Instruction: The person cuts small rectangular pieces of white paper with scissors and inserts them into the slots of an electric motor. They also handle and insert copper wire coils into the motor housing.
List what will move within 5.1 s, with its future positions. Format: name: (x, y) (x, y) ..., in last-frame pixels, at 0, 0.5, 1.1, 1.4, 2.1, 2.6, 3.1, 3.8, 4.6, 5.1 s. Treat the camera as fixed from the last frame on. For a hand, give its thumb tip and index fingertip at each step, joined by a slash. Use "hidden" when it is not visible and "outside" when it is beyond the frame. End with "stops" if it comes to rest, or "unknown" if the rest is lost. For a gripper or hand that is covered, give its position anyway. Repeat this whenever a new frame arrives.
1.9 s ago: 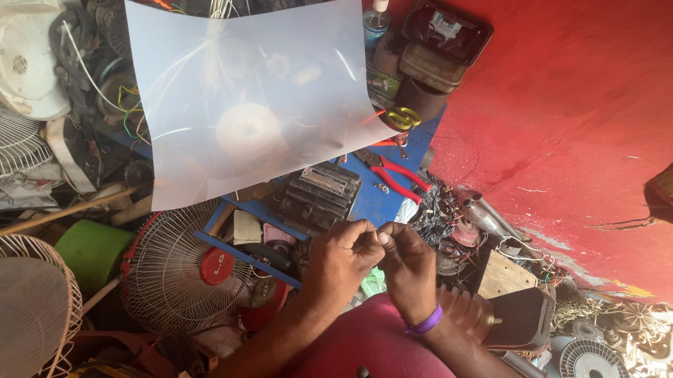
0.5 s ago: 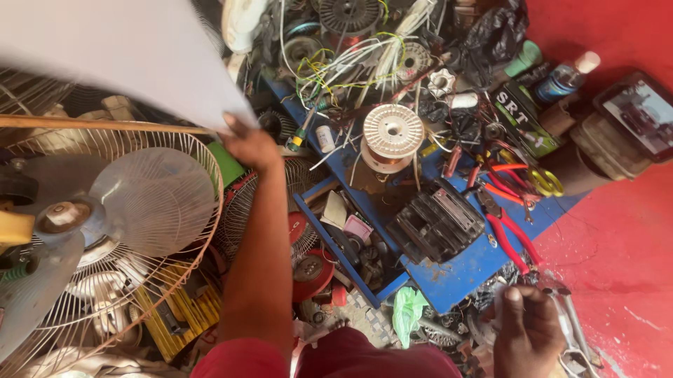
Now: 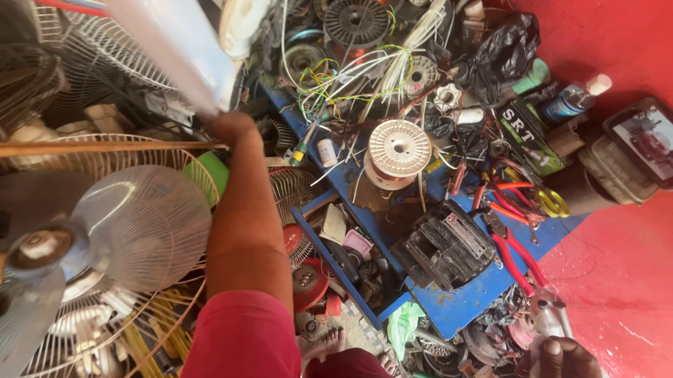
large translucent white sheet: (173, 47) (146, 130) (259, 185) (260, 195) (267, 208) (262, 216) stops
small white paper piece: hidden hidden hidden hidden hidden (507, 320) outside (491, 299) hidden hidden
left hand: (208, 107)/(195, 100) (267, 116)/(293, 108) (307, 189)/(270, 158) (337, 213)/(292, 170) (271, 179)/(258, 156) (506, 309)/(507, 294) outside (499, 258)/(476, 228) (483, 240)/(441, 217) (489, 243)/(446, 221)
right hand: (547, 339)/(539, 348) (533, 328)/(529, 336) (493, 315)/(491, 315) (488, 313)/(487, 314) (479, 304)/(480, 305) (506, 334)/(518, 318) outside (490, 313)/(492, 303) (479, 302)/(479, 285) (475, 306)/(481, 292)

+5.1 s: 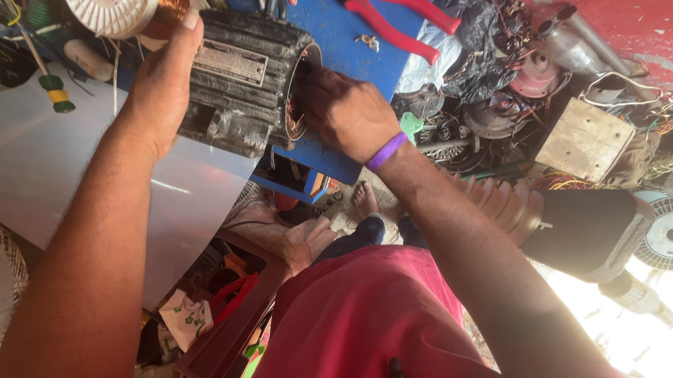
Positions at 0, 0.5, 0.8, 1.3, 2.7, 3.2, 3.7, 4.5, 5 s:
black ribbed electric motor: (244, 82) (240, 84) (245, 84) (245, 82) (246, 83) (247, 83) (243, 84) (233, 84) (220, 80)
left hand: (189, 25)/(205, 38) (184, 25)/(196, 33) (187, 25)/(196, 36) (187, 25)/(197, 37) (192, 25)/(208, 40) (193, 27)/(205, 42) (188, 28)/(203, 41) (183, 24)/(181, 16) (175, 22)/(198, 28)
right hand: (308, 118)/(297, 95) (306, 113)/(296, 97) (308, 113)/(300, 97) (309, 113)/(295, 95) (305, 101)/(302, 91) (308, 106)/(302, 93) (302, 109)/(300, 94) (306, 120)/(292, 97) outside

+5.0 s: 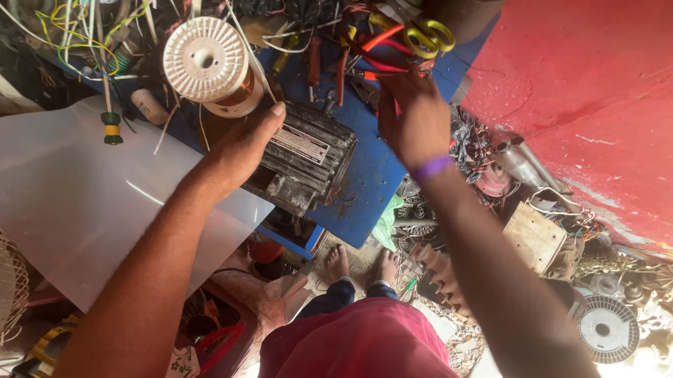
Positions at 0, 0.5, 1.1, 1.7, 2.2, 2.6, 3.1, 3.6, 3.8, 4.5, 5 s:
yellow-handled scissors: (419, 35) (421, 37) (412, 49) (380, 114) stops
copper wire coil: hidden hidden (348, 39) (290, 143) (389, 247) (414, 298) (409, 253) (397, 228) (395, 215) (358, 163) (340, 150)
left hand: (277, 110)/(277, 107) (267, 109)/(275, 117) outside/(347, 24) (143, 143)/(212, 167) (305, 257)/(332, 278) (331, 299)/(347, 331) (332, 222)/(363, 241) (314, 182)/(353, 200) (304, 164)/(342, 181) (256, 119)/(302, 128) (216, 92)/(268, 109)
right hand: (387, 93)/(383, 81) (374, 61)/(364, 51) (356, 78)/(348, 68) (296, 198)/(277, 170) (331, 304)/(348, 293) (390, 323)/(398, 308) (413, 321)/(420, 295) (593, 337)/(599, 304) (485, 304)/(522, 249) (491, 325)/(467, 287) (573, 357)/(568, 324)

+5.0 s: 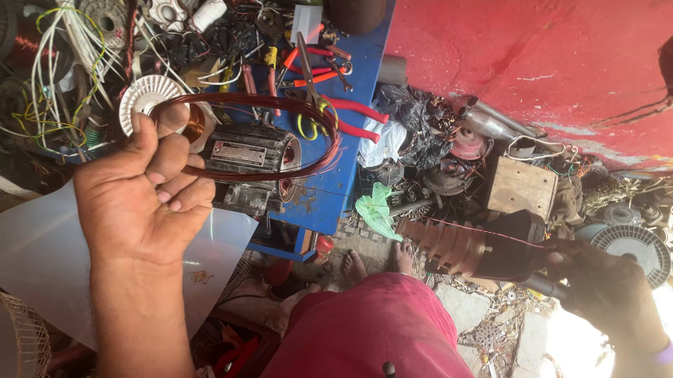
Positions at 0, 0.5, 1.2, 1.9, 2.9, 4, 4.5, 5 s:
black ribbed electric motor: (250, 166) (250, 166) (250, 166) (250, 166) (250, 166) (250, 166) (250, 166) (237, 196)
copper wire coil: (250, 136) (287, 143) (393, 183) (378, 220) (375, 225) (376, 182) (359, 179) (353, 182)
left hand: (130, 112)/(179, 117) (188, 115)/(228, 120) (327, 152)/(358, 154) (360, 227)/(373, 244) (371, 238)/(381, 259) (337, 168)/(346, 196) (293, 176)/(309, 164) (216, 181)/(220, 169)
right hand: (551, 281)/(537, 252) (569, 269)/(550, 247) (396, 259)/(401, 222) (373, 269)/(392, 230) (371, 281)/(388, 216) (350, 214)/(348, 199) (340, 202)/(328, 182) (331, 195)/(324, 180)

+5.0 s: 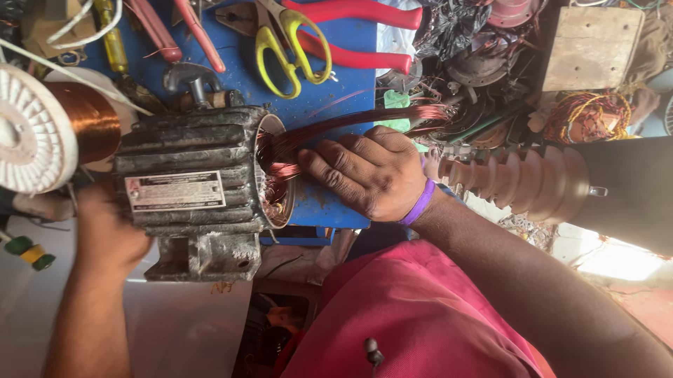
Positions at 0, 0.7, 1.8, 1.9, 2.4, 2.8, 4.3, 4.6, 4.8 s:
black ribbed electric motor: (200, 189) (175, 196) (176, 189) (175, 189) (175, 193) (169, 188) (165, 176) (151, 182) (160, 184)
copper wire coil: (352, 136) (317, 146) (307, 147) (304, 148) (300, 143) (292, 154) (250, 141) (238, 149) (238, 147)
left hand: (158, 189)/(155, 169) (175, 146)/(184, 132) (167, 141)/(177, 127) (166, 142)/(176, 128) (163, 140)/(175, 126) (164, 141)/(175, 125) (153, 157)/(166, 140) (149, 163)/(162, 147) (152, 167)/(164, 149)
right hand: (325, 166)/(305, 152) (304, 184)/(275, 155) (300, 181)/(283, 155) (308, 179)/(284, 155) (305, 167)/(290, 151) (304, 195)/(289, 174) (318, 192)/(311, 168) (322, 197)/(312, 177) (311, 191)/(301, 171)

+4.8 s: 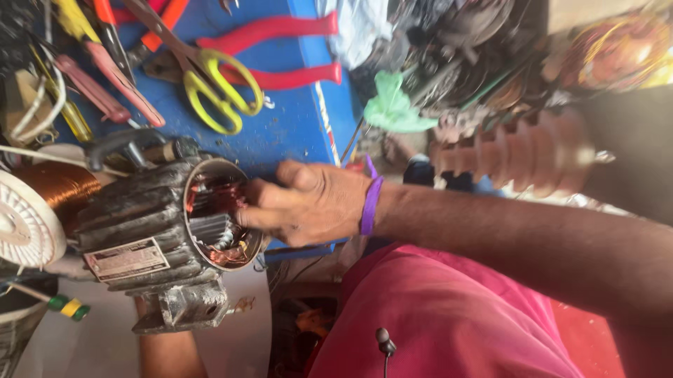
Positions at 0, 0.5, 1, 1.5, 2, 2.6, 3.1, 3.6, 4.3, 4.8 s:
black ribbed electric motor: (166, 239) (208, 230) (216, 227) (214, 224) (208, 229) (209, 220) (206, 223) (219, 220) (196, 230) (186, 228)
copper wire coil: (221, 197) (261, 195) (251, 202) (265, 187) (257, 193) (260, 186) (256, 190) (267, 183) (247, 184) (238, 178)
small white paper piece: hidden outside outside outside outside outside (91, 22) (51, 116) (225, 258) (217, 242)
left hand: (152, 229)/(160, 209) (155, 228)/(160, 207) (160, 226)/(163, 202) (155, 222)/(162, 205) (150, 223)/(154, 207) (158, 222)/(164, 207) (150, 228)/(155, 215) (160, 226)/(163, 215) (124, 239)/(151, 221) (115, 240)/(140, 222)
right hand: (291, 233)/(278, 215) (279, 234)/(254, 228) (266, 237)/(242, 232) outside (117, 17)/outside (119, 32)/(116, 7) (92, 0)/outside (87, 126)/(32, 107) (285, 268)/(240, 259) (269, 246)/(238, 235)

